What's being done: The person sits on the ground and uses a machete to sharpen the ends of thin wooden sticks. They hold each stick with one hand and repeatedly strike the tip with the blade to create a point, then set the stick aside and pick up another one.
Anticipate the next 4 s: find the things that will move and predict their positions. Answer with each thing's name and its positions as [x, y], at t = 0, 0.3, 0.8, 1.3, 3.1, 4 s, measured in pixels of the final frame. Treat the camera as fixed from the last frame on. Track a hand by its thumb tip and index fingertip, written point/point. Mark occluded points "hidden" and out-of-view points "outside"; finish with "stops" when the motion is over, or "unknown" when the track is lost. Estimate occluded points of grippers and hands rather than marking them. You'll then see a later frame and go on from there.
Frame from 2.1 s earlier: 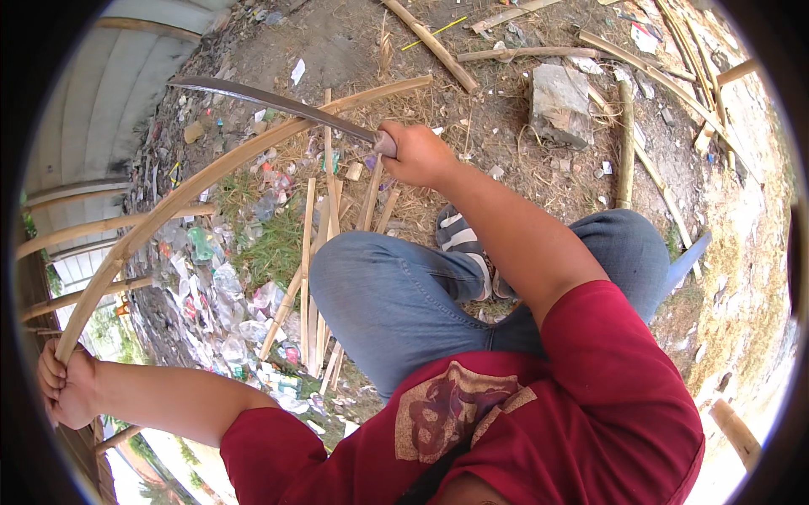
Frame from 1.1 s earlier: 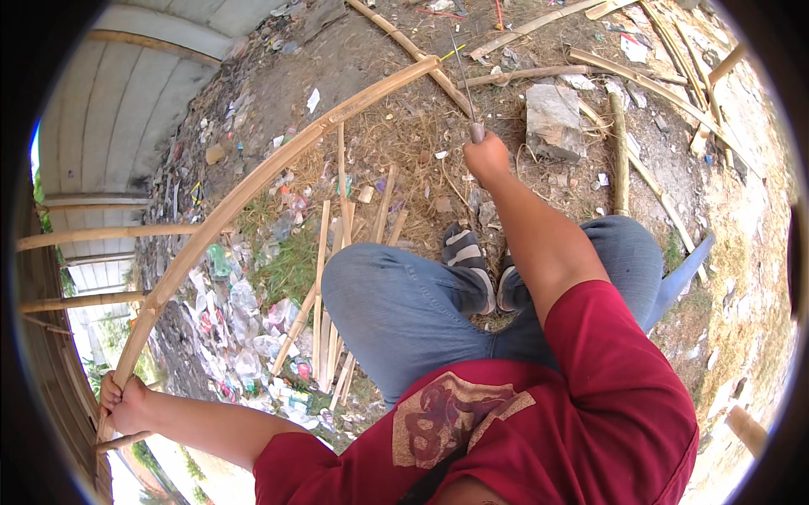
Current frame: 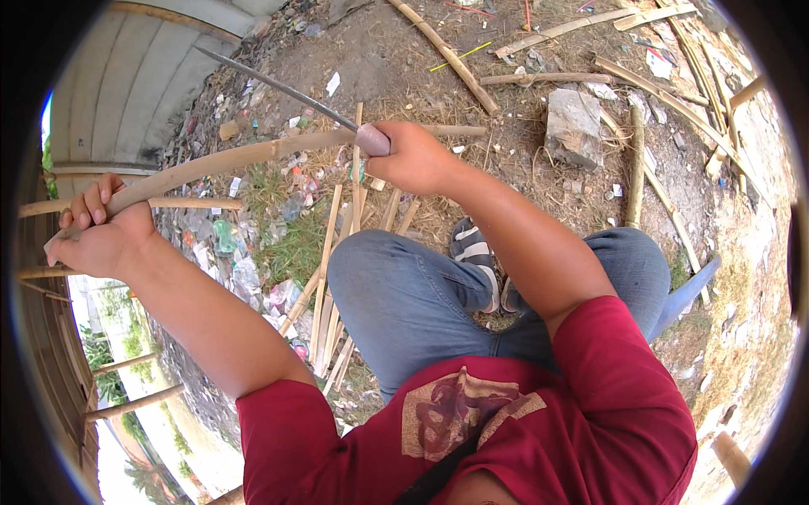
machete: [310, 102] [291, 106] [294, 139] [293, 135] [307, 140] [417, 158]
long split bamboo stick: [268, 150] [258, 130] [264, 140] [263, 142] [273, 145] [275, 146]
left hand: [49, 262]/[73, 220] [44, 230]/[80, 182] [53, 239]/[85, 211] [57, 243]/[87, 216] [50, 218]/[74, 204] [43, 202]/[70, 199]
right hand: [370, 167]/[369, 148] [358, 169]/[356, 150] [369, 183]/[366, 168] [360, 191]/[360, 176] [376, 192]/[377, 178] [433, 193]/[440, 184]

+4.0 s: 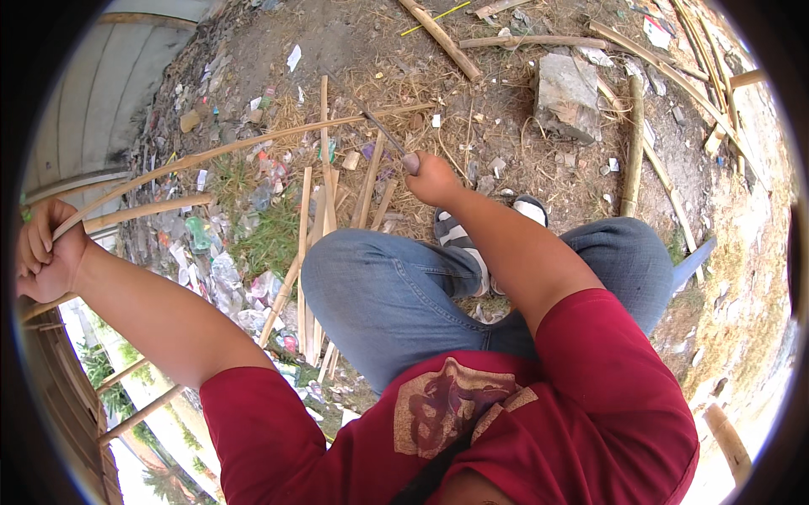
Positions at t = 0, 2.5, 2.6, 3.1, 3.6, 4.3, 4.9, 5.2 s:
machete: [389, 138] [411, 125] [373, 129] [406, 143] [354, 113] [239, 136] [242, 101] [348, 98]
long split bamboo stick: [227, 148] [243, 148] [245, 154] [264, 177] [236, 174] [194, 158] [172, 161] [162, 170]
right hand: [410, 175]/[418, 164] [434, 182]/[441, 173] [422, 183]/[427, 171] [444, 193]/[452, 183] [390, 171]/[396, 159] [330, 197]/[328, 181] [353, 188]/[354, 166] [402, 173]/[402, 166]

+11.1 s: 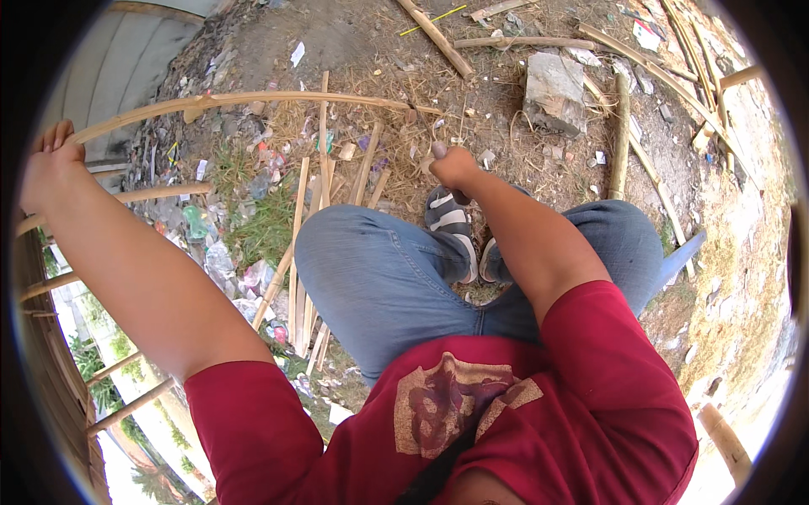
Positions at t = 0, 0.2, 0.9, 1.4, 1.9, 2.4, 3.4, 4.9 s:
machete: [425, 126] [397, 85] [446, 43] outside outside [725, 52] [709, 106] [670, 28]
long split bamboo stick: hidden hidden [174, 226] [154, 289] outside [606, 13] outside outside
right hand: [430, 164]/[439, 170] [421, 140]/[431, 143] [466, 88]/[483, 97] [332, 102]/[348, 87] [396, 12]/[426, 7] [668, 3]/[659, 12] [702, 71]/[697, 70] [621, 40]/[621, 48]

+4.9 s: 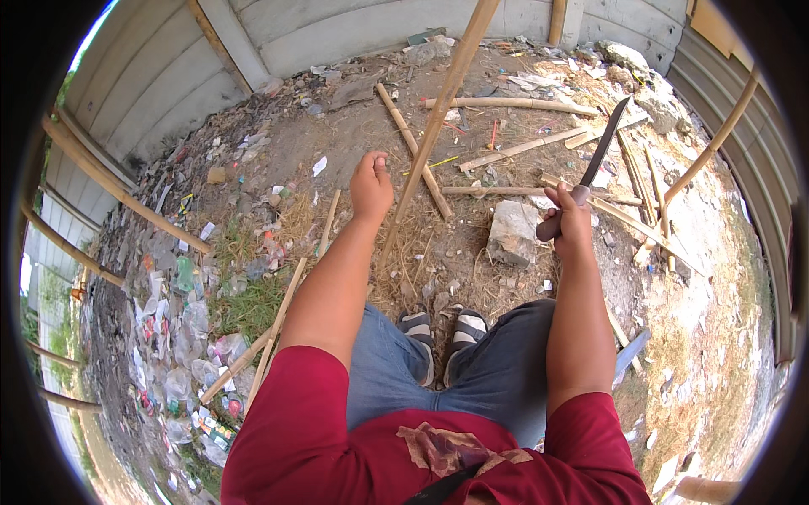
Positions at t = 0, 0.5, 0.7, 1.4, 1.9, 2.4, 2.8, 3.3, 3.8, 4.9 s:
machete: [595, 162] [553, 167] [540, 164] [437, 147] [484, 137] [487, 140] [483, 137] [470, 139] [466, 149] [501, 140]
long split bamboo stick: [439, 114] [525, 164] [520, 150] [361, 166] [358, 228] [353, 240] [341, 235] [340, 232] [338, 225] [333, 223]
left hand: [396, 166]/[384, 155] [467, 232]/[456, 208] [454, 213]/[449, 204] [301, 231]/[290, 240] [271, 303]/[261, 309] [266, 313]/[254, 319] [251, 319]/[242, 322] [261, 310]/[245, 308] [253, 306]/[233, 306] [233, 328]/[219, 325]
right hand: [557, 180]/[559, 187] [514, 190]/[512, 190] [508, 191]/[511, 196] [488, 204]/[501, 196] [511, 197]/[524, 193] [521, 198]/[531, 197] [520, 200]/[528, 195] [507, 202]/[517, 196] [501, 207]/[509, 201] [523, 200]/[532, 193]

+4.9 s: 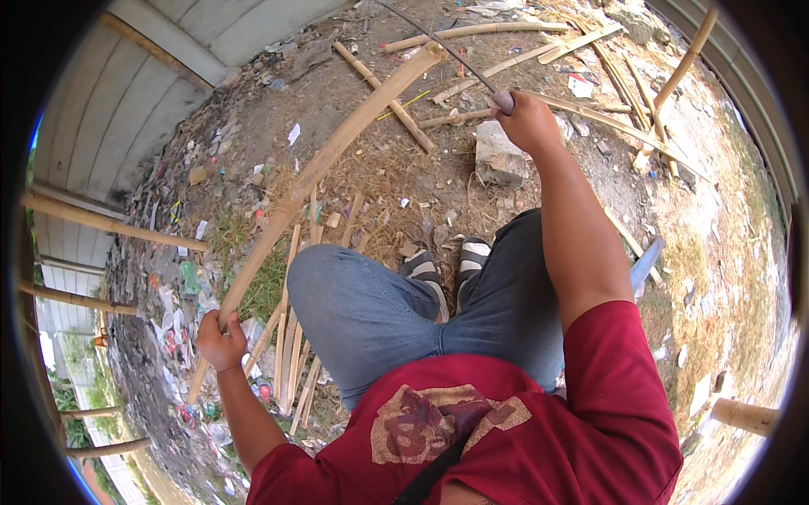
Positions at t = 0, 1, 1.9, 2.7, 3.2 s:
machete: [458, 58] [425, 64] [410, 107] [424, 78] [441, 54]
long split bamboo stick: [307, 181] [320, 188] [323, 189] [335, 188] [334, 185]
left hand: [233, 310]/[220, 312] [247, 297]/[243, 312] [262, 277]/[252, 293] [269, 283]/[259, 291] [274, 276]/[264, 282]
right hand: [495, 113]/[503, 104] [477, 114]/[488, 106] [473, 133]/[483, 125] [474, 125]/[484, 119] [488, 113]/[502, 107]

